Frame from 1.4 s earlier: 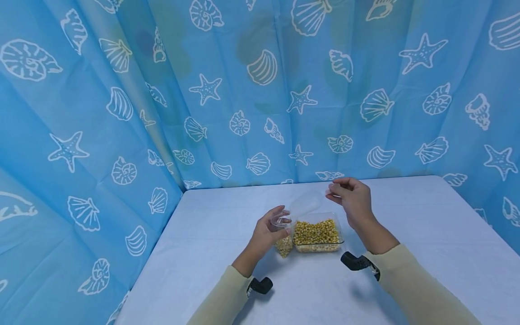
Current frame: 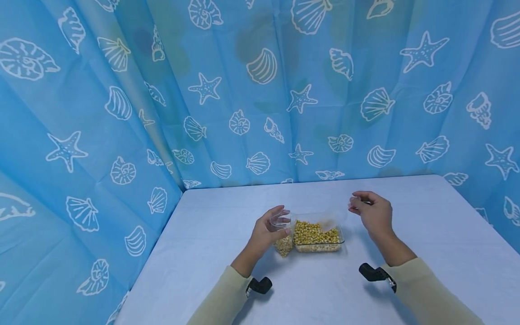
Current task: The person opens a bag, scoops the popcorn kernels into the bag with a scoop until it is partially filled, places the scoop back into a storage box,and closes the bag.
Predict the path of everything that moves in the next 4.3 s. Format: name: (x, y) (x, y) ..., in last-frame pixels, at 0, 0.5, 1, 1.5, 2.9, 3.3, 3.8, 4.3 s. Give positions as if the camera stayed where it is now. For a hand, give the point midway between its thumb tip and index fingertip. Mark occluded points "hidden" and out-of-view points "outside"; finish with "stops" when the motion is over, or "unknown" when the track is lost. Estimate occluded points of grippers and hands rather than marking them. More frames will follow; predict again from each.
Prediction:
clear plastic scoop: (333, 219) (326, 223) (320, 225) (316, 222) (320, 208) (314, 202) (304, 204) (303, 205)
right hand: (353, 194) (344, 203) (336, 206) (339, 205) (349, 193) (345, 187) (333, 189) (329, 188)

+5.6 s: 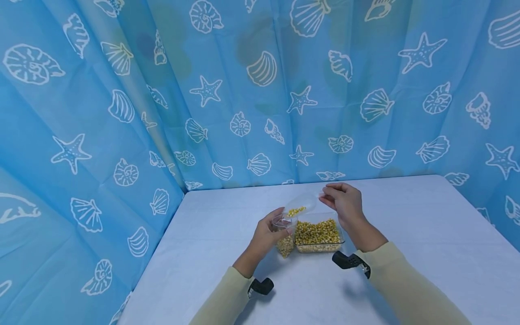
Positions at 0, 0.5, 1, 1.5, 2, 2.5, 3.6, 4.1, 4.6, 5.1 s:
clear plastic scoop: (302, 204) (302, 204) (302, 203) (300, 203) (302, 200) (319, 196) (323, 229) stops
left hand: (292, 215) (292, 215) (291, 215) (290, 215) (291, 215) (291, 215) (284, 208) stops
right hand: (326, 186) (325, 184) (324, 183) (322, 182) (325, 180) (344, 180) (344, 209) (342, 205) (316, 218) (290, 238)

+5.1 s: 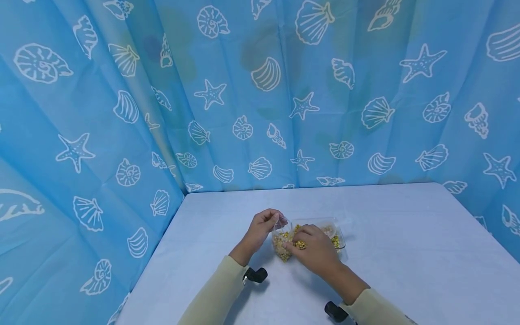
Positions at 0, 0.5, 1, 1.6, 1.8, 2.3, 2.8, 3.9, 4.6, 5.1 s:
clear zip bag of popcorn kernels: (282, 243) (280, 243) (282, 242) (287, 250) (292, 252) (300, 255) (304, 266) stops
left hand: (284, 213) (284, 212) (279, 211) (272, 221) (274, 226) (284, 237) (289, 244) (293, 246) stops
right hand: (291, 241) (288, 239) (290, 236) (294, 233) (301, 236) (316, 240) (322, 248) (322, 248) (322, 248) (316, 247)

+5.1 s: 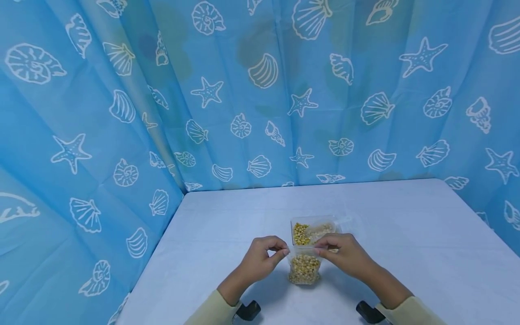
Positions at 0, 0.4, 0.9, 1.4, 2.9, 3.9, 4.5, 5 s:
left hand: (292, 246) (292, 247) (298, 247) (298, 247) (299, 247) stops
right hand: (315, 246) (315, 247) (315, 246) (315, 247) (310, 248) (307, 247) stops

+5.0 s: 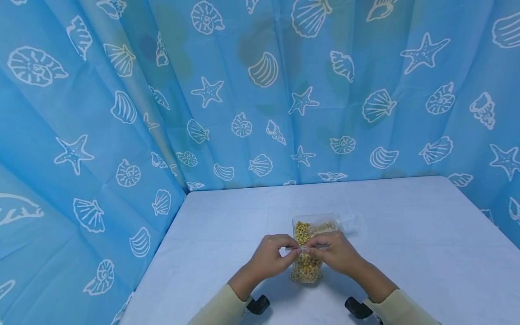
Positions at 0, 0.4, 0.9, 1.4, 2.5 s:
right hand: (305, 245) (305, 246) (305, 246) (310, 244) (324, 246)

